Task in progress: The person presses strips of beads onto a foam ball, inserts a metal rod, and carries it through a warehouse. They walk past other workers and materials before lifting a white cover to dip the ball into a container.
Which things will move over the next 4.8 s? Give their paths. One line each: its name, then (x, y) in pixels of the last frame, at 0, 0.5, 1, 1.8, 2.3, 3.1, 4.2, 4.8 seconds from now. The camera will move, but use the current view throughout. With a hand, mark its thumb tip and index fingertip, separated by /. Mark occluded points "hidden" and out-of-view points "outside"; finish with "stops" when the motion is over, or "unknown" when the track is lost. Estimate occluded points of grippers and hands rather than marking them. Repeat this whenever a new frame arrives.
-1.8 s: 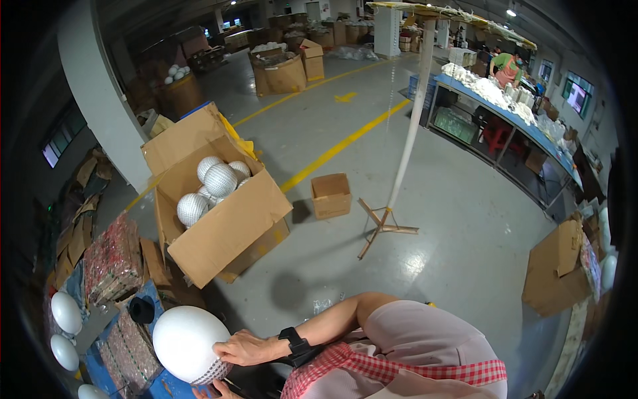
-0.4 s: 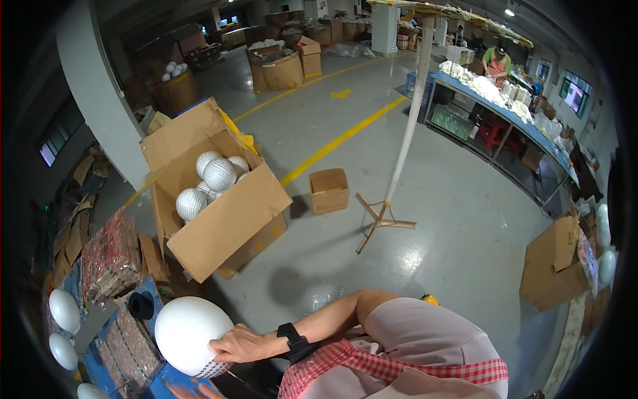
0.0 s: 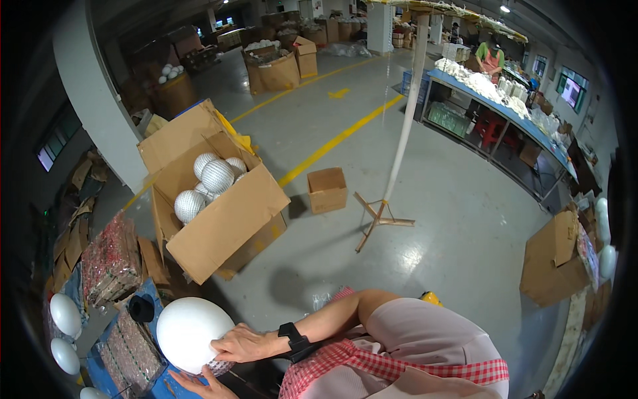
white foam ball with rows of silver beads: (195, 336) (196, 337) (195, 338) (194, 340) (188, 342) stops
loose strand of silver beads: hidden hidden hidden hidden (266, 351) (259, 364) (268, 363) (267, 364)
right hand: (221, 357)/(224, 347) (219, 359)/(223, 348) (219, 361)/(223, 350) (220, 363)/(225, 355) (238, 349)/(235, 349) (222, 358)/(217, 354) (224, 354)/(222, 350) (232, 351)/(213, 352)

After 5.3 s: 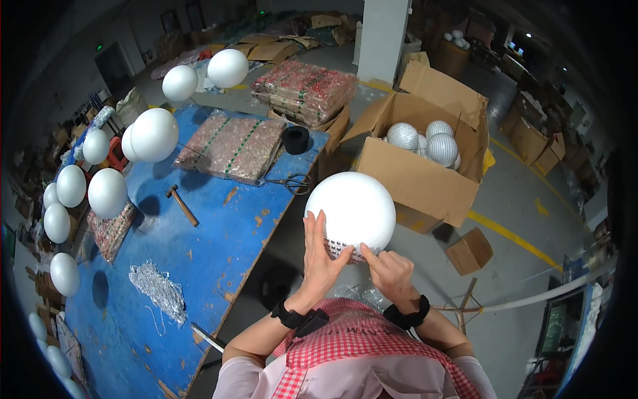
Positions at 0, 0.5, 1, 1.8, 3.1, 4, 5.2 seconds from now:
white foam ball with rows of silver beads: (350, 215) (351, 216) (351, 216) (346, 217) (343, 217) (348, 217) (361, 203)
right hand: (375, 262)/(363, 246) (374, 261)/(361, 243) (367, 260)/(354, 238) (381, 259)/(372, 234) (378, 266)/(363, 250) (386, 259)/(371, 239) (392, 263)/(382, 241)

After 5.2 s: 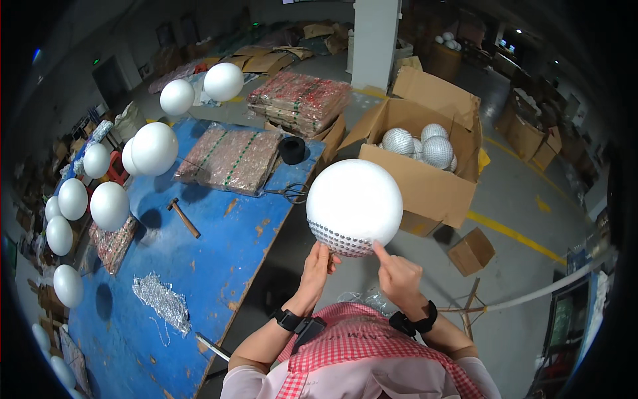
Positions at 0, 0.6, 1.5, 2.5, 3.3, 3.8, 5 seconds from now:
white foam ball with rows of silver beads: (355, 207) (377, 172) (469, 210) (453, 220) (308, 195) (189, 282) (166, 314)
loose strand of silver beads: (364, 297) (364, 297) (392, 302) (392, 298) (365, 304) (334, 288) (346, 289)
left hand: (324, 245)/(336, 251) (344, 207)/(354, 213) (452, 234)/(428, 215) (445, 245)/(419, 236) (288, 272)/(302, 274) (197, 342)/(214, 332) (179, 364)/(196, 359)
right hand: (388, 264)/(377, 242) (422, 249)/(424, 242) (474, 257)/(480, 256) (465, 267)/(467, 268) (391, 297)/(382, 296) (296, 244)/(291, 239) (303, 242)/(298, 237)

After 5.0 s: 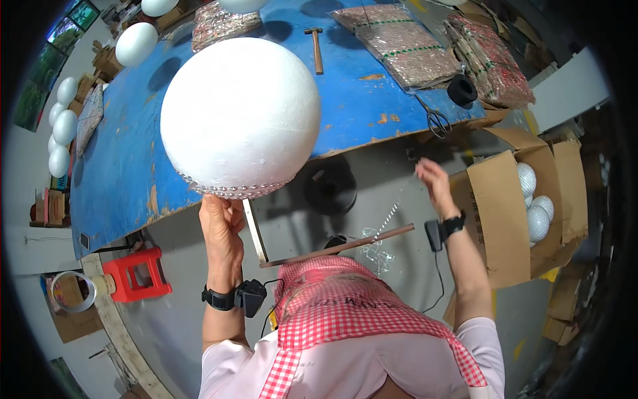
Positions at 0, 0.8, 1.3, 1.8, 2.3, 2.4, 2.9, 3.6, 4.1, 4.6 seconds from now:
white foam ball with rows of silver beads: (240, 118) (344, 111) (513, 221) (525, 322) (512, 351) (507, 354) (478, 380) outside outside outside
loose strand of silver beads: (383, 231) (373, 250) (377, 256) (377, 256) (377, 256) (377, 256) (377, 256) hidden hidden hidden
left hand: (202, 191)/(226, 194) (285, 170)/(304, 177) (476, 232)/(452, 252) (513, 307)/(490, 319) (510, 335)/(490, 338) (506, 336)/(487, 339) (487, 353)/(469, 356) outside outside outside
right hand: (422, 170)/(419, 162) (394, 266)/(392, 266) (473, 290)/(476, 282) (503, 356)/(516, 348) (486, 378)/(499, 372) (482, 380)/(495, 374) (451, 397)/(465, 396) outside outside outside

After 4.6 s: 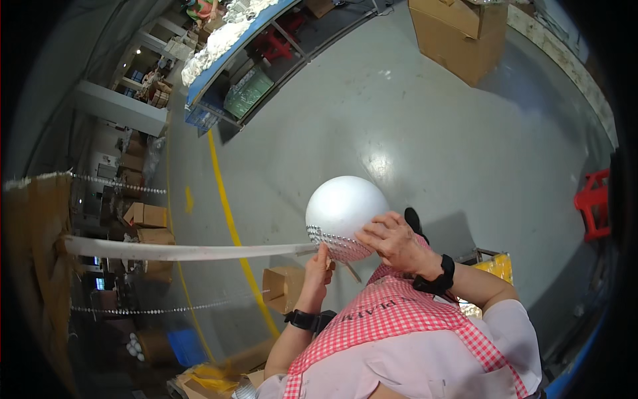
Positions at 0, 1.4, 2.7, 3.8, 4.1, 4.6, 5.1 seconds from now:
white foam ball with rows of silver beads: (348, 218) (303, 55) (221, 58) (200, 49) (201, 44) (199, 41) (198, 40)
left hand: (322, 242)/(327, 263) (291, 72)/(301, 81) (220, 68)/(227, 69) (200, 55)/(203, 57) (199, 50)/(202, 51) stops
right hand: (376, 245)/(361, 233) (319, 53)/(306, 51) (231, 48)/(221, 51) (209, 43)/(201, 45) (208, 39)/(201, 41) (204, 36)/(199, 38) (202, 36)/(196, 37)

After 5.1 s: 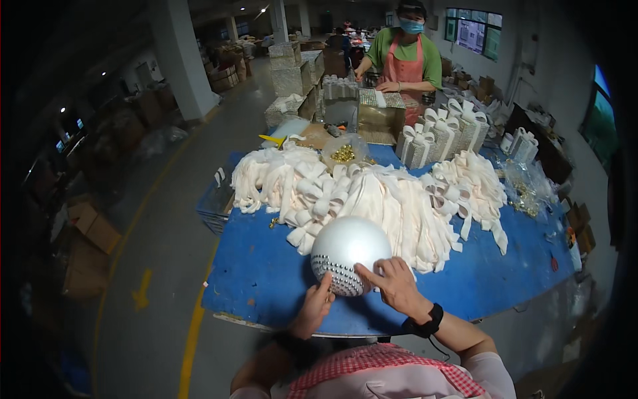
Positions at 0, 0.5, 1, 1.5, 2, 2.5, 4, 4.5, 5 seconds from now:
white foam ball with rows of silver beads: (351, 255) (384, 169) (411, 139) (414, 138) (412, 141) (411, 141) (409, 141) (429, 150) (421, 154)
left hand: (327, 276)/(332, 291) (367, 179)/(367, 199) (397, 142)/(397, 160) (400, 137)/(400, 153) (398, 139)/(399, 154) (398, 139)/(399, 155) (400, 139)/(399, 157) (413, 162)/(408, 177) (406, 172)/(399, 187)
right hand: (380, 283)/(359, 267) (414, 189)/(402, 171) (431, 153)/(424, 137) (429, 146)/(424, 133) (428, 146)/(423, 136) (425, 150)/(423, 139) (442, 154)/(439, 146) (450, 171)/(446, 155) (450, 183)/(447, 170)

